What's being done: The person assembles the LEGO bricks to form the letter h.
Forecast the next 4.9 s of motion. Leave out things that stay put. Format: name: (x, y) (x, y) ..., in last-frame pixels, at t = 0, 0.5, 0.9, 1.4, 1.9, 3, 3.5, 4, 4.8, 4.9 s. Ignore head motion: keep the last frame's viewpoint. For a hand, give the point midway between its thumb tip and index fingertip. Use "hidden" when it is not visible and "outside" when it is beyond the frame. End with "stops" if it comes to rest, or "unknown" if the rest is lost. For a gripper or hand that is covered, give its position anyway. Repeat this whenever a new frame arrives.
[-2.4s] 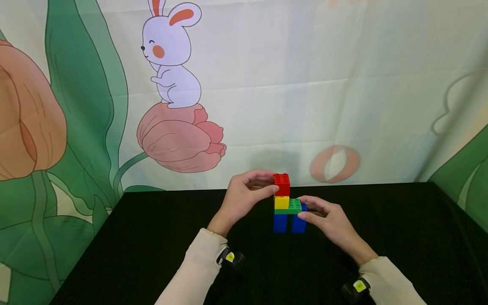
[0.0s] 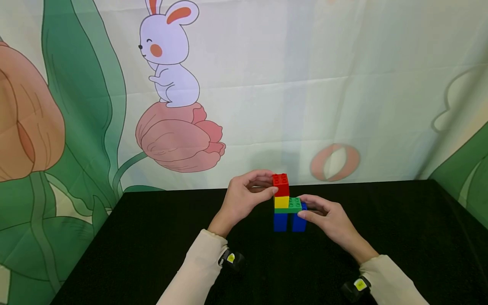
left hand: (273, 179) (273, 180) (273, 180) (275, 180) (275, 181) (273, 192) (273, 201) (273, 204) stops

